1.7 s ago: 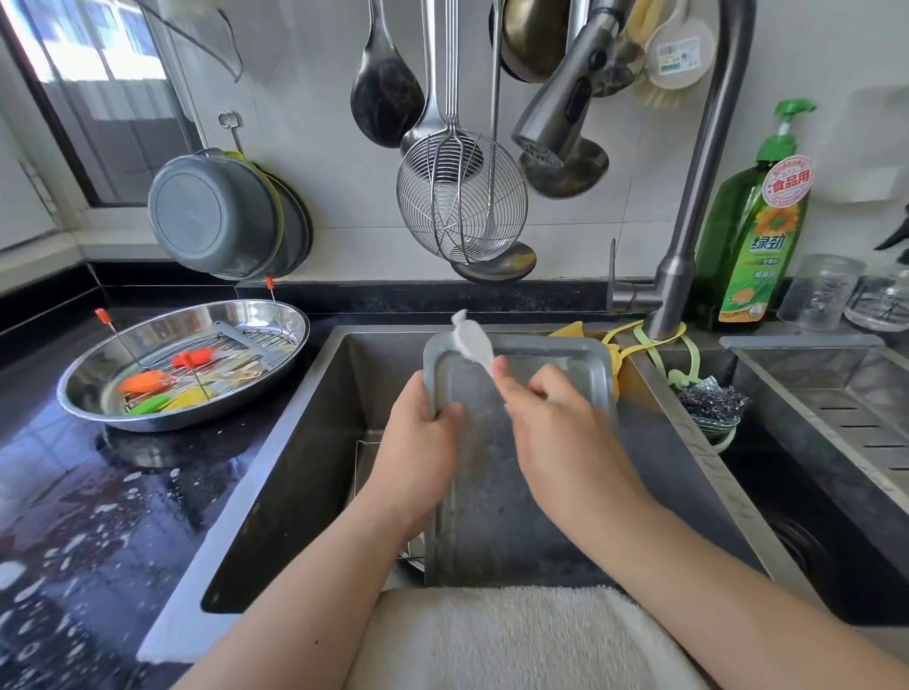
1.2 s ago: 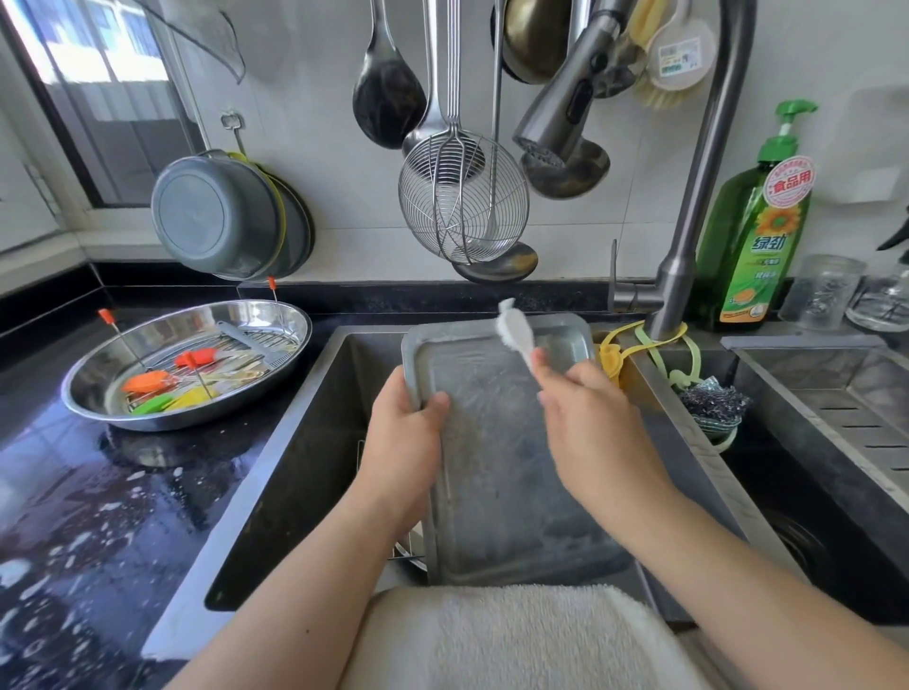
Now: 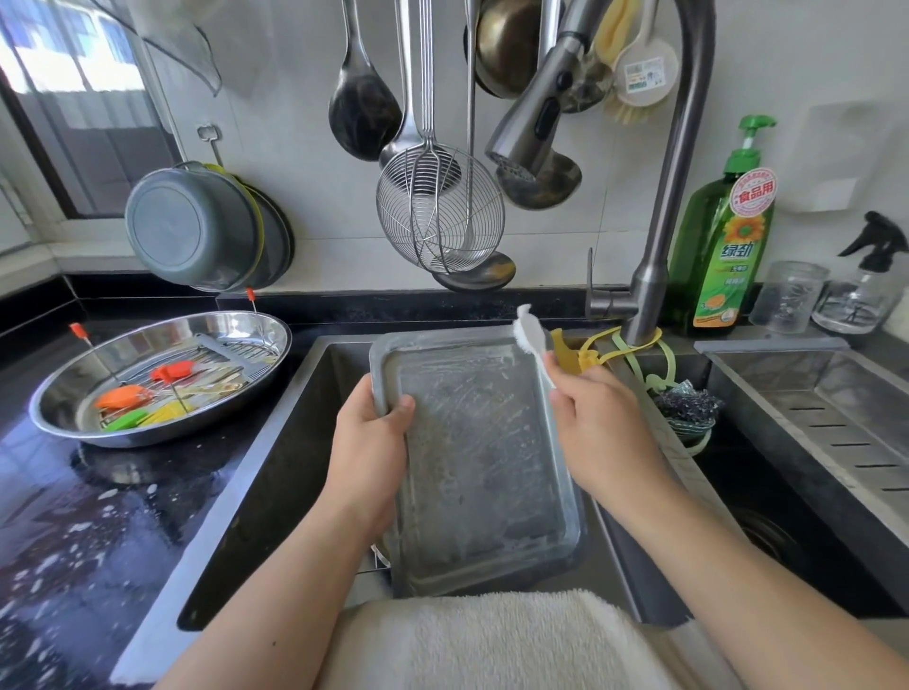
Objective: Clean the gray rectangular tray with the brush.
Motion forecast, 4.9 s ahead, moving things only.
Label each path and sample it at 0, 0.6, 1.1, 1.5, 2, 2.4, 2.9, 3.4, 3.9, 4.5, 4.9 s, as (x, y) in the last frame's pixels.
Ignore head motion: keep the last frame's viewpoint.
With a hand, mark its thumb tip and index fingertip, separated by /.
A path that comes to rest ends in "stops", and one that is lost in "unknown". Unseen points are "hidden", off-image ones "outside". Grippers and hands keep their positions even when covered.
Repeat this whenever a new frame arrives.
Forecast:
gray rectangular tray: (476, 458) (493, 484) (496, 488) (500, 463) (444, 441) (482, 461) (480, 465) (464, 453) (465, 449) (472, 465) (463, 457)
small white cleaning brush: (533, 337) (424, 378) (431, 401) (424, 410) (500, 396) (518, 362) (520, 365) (515, 375) (517, 359) (465, 384) (515, 372)
left hand: (406, 397)/(424, 380) (438, 416)/(454, 406) (442, 448)/(461, 392) (434, 432)/(453, 385) (353, 391)/(361, 379) (397, 393)/(414, 378) (395, 394)/(411, 381) (389, 387)/(405, 372) (390, 385)/(407, 369) (401, 391)/(418, 379) (383, 387)/(402, 377)
right hand: (559, 386)/(548, 341) (486, 424)/(451, 371) (478, 440)/(444, 400) (466, 450)/(433, 409) (541, 426)/(510, 393) (567, 413)/(539, 352) (568, 420)/(540, 362) (552, 421)/(533, 373) (548, 406)/(534, 357) (505, 423)/(480, 376) (568, 427)/(540, 361)

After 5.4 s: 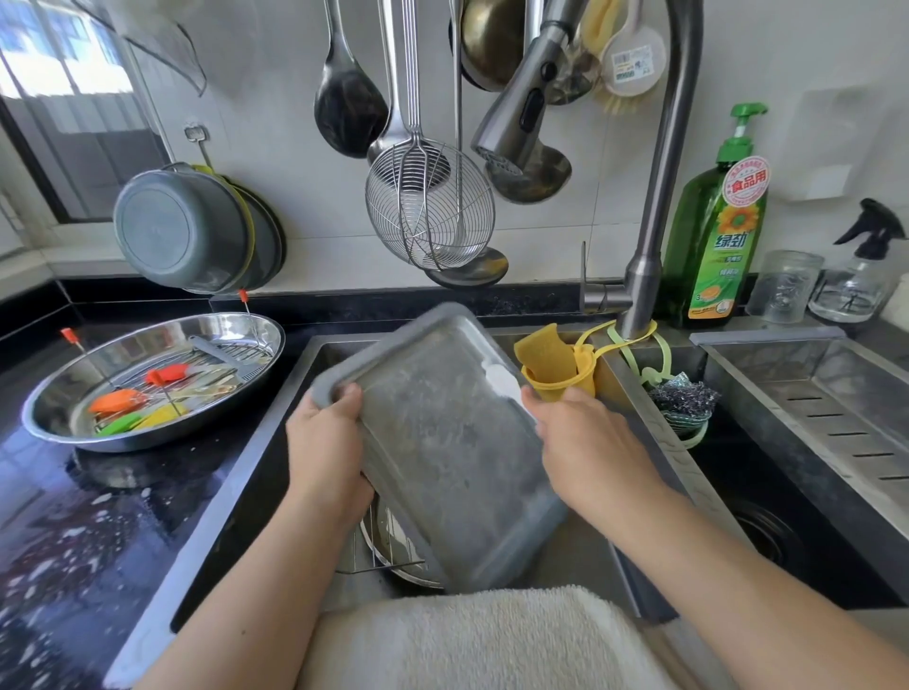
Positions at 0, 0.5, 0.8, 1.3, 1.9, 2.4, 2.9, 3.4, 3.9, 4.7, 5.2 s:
gray rectangular tray: (446, 444) (403, 447) (399, 426) (398, 421) (390, 410) (384, 410) (363, 410) (354, 403) (374, 407) (393, 412) (411, 419)
small white cleaning brush: (504, 383) (520, 456) (537, 397) (538, 397) (528, 375) (518, 397) (459, 493) (459, 472) (452, 507) (440, 504) (542, 369)
left hand: (359, 389)/(368, 370) (317, 392)/(322, 374) (301, 399)/(298, 384) (303, 402)/(295, 386) (288, 398)/(278, 383) (283, 402)/(271, 385) (261, 410)/(249, 393) (253, 419)/(237, 403) (270, 416)/(255, 399) (293, 405)/(288, 390) (309, 400)/(304, 383)
right hand: (561, 425)/(526, 368) (569, 474)/(535, 455) (575, 427)/(550, 406) (577, 434)/(546, 401) (563, 395)/(541, 371) (554, 416)/(527, 399) (506, 498)/(474, 484) (504, 481)/(468, 460) (501, 514)/(460, 492) (488, 512)/(453, 490) (576, 396)/(559, 367)

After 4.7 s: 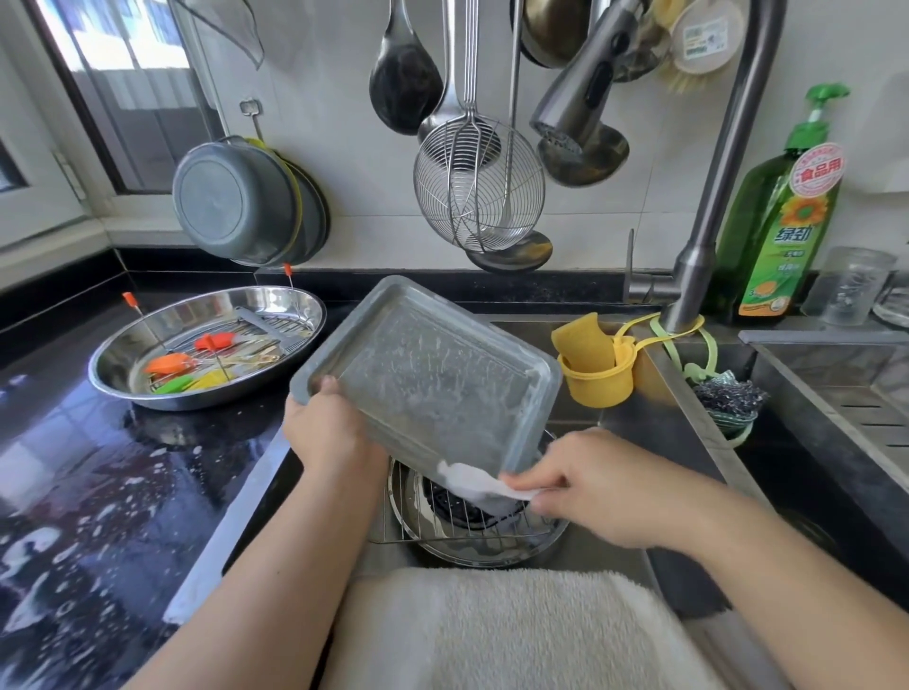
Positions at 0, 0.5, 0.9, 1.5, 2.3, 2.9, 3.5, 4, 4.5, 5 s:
gray rectangular tray: (432, 390) (449, 398) (469, 414) (491, 423) (514, 442) (516, 440) (489, 458) (489, 460) (496, 459) (489, 465)
small white cleaning brush: (476, 482) (584, 356) (570, 378) (573, 354) (592, 321) (613, 381) (581, 372) (567, 377) (572, 372) (565, 379)
left hand: (336, 377)/(332, 361) (352, 373)/(348, 355) (375, 365)/(379, 351) (398, 362)/(407, 349) (434, 367)/(452, 353) (434, 362)/(450, 352) (434, 359)/(457, 353) (440, 360)/(461, 358) stops
right hand: (524, 494)/(489, 470) (619, 386)/(602, 356) (601, 405)/(583, 389) (602, 389)/(591, 354) (613, 368)/(613, 327) (621, 375)/(611, 337) (628, 384)/(602, 372) (615, 390)/(590, 378) (626, 384)/(600, 367) (620, 401)/(589, 380)

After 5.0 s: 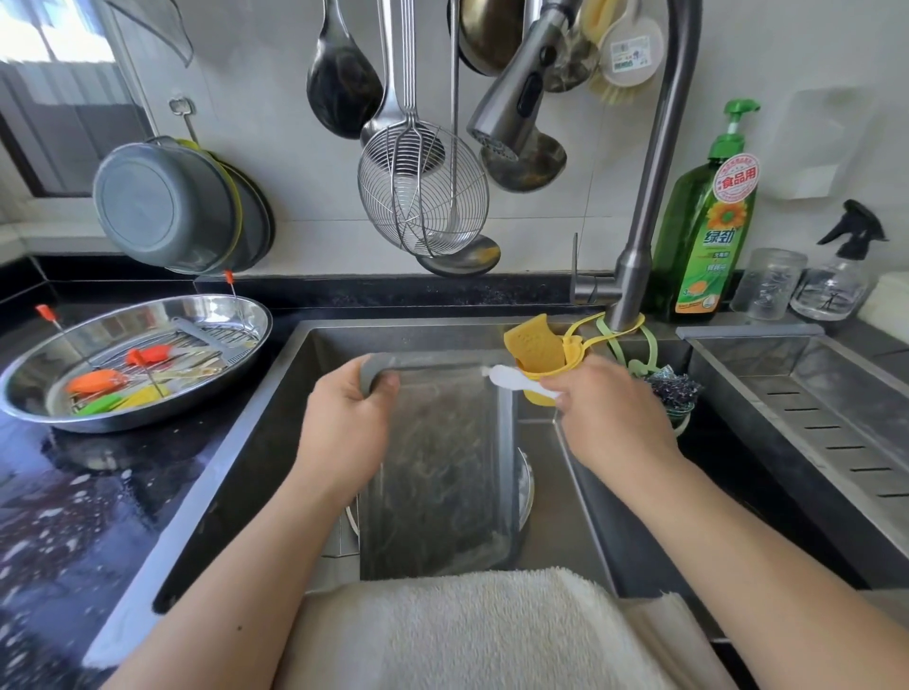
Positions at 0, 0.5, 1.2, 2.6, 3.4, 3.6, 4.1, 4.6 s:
gray rectangular tray: (440, 469) (394, 428) (364, 393) (392, 392) (492, 454) (495, 474) (499, 470) (483, 455)
small white cleaning brush: (516, 380) (510, 445) (460, 452) (439, 485) (410, 405) (416, 381) (456, 351) (530, 331)
left hand: (389, 369)/(411, 367) (304, 367)/(315, 356) (261, 385)/(258, 365) (303, 391)/(295, 381) (359, 350)/(422, 351) (451, 402)/(470, 373) (436, 446)/(461, 370) (418, 435)/(435, 357)
right hand: (568, 399)/(538, 379) (562, 448)/(532, 435) (505, 460)/(480, 450) (487, 486)/(457, 470) (452, 430)/(426, 403) (462, 408)/(441, 377) (494, 385)/(481, 354) (559, 369)/(549, 345)

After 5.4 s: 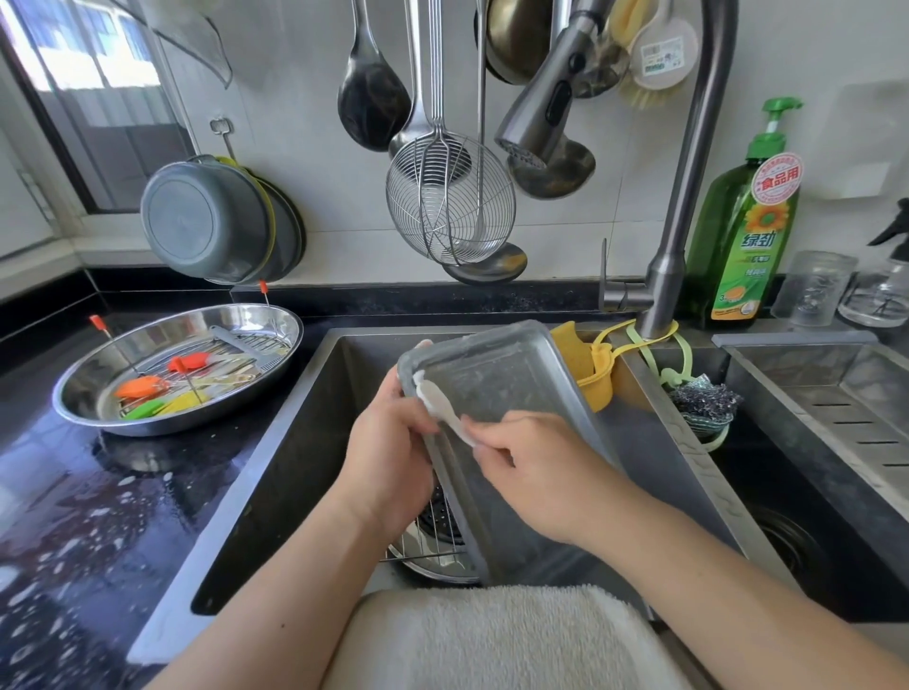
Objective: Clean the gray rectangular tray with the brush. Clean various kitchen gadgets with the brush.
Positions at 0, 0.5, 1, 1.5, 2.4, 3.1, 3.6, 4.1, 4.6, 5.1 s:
gray rectangular tray: (518, 458) (492, 413) (490, 413) (431, 402) (435, 421) (496, 437) (444, 436) (449, 466) (451, 482) (431, 488)
small white cleaning brush: (439, 404) (440, 429) (433, 446) (490, 501) (545, 437) (565, 341) (563, 434) (560, 420) (523, 442) (449, 395)
left hand: (438, 432)/(454, 353) (373, 370)/(411, 355) (381, 367)/(420, 352) (316, 370)/(346, 365) (305, 374)/(334, 379) (404, 361)/(442, 373) (335, 352)/(371, 360) (350, 417)/(360, 416) (373, 465)/(353, 463) (319, 404)/(331, 407)
right hand: (478, 438)/(454, 405) (488, 459)/(456, 434) (482, 467)/(446, 441) (536, 504)/(506, 493) (593, 456)/(566, 439) (581, 383)/(576, 362) (595, 483)/(596, 477) (589, 447)/(591, 467) (567, 470)/(579, 492) (487, 426)/(513, 453)

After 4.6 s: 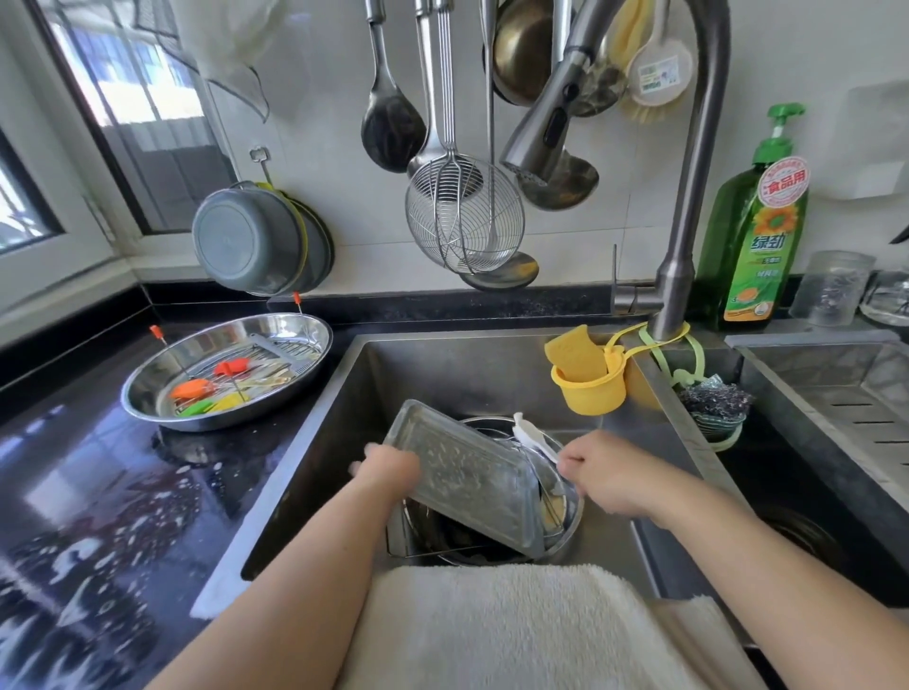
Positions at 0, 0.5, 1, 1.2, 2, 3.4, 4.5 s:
gray rectangular tray: (469, 477) (448, 479) stops
small white cleaning brush: (534, 438) (463, 393) (397, 367) (401, 365) (401, 390) (495, 354) (487, 380)
gray silicone basting brush: (280, 351) (280, 351) (280, 351) (280, 351) hidden (455, 458) (449, 475)
left hand: (397, 461)/(379, 459) (348, 402)/(359, 405) (237, 365)/(235, 382) (211, 346)/(212, 376) (282, 359)/(308, 350) (479, 407)/(491, 397) (485, 440)/(513, 409)
right hand: (577, 465)/(586, 485) (498, 421)/(520, 445) (435, 398)/(448, 420) (439, 395)/(448, 419) (431, 420)/(443, 440) (536, 394)/(506, 353) (529, 412)/(495, 378)

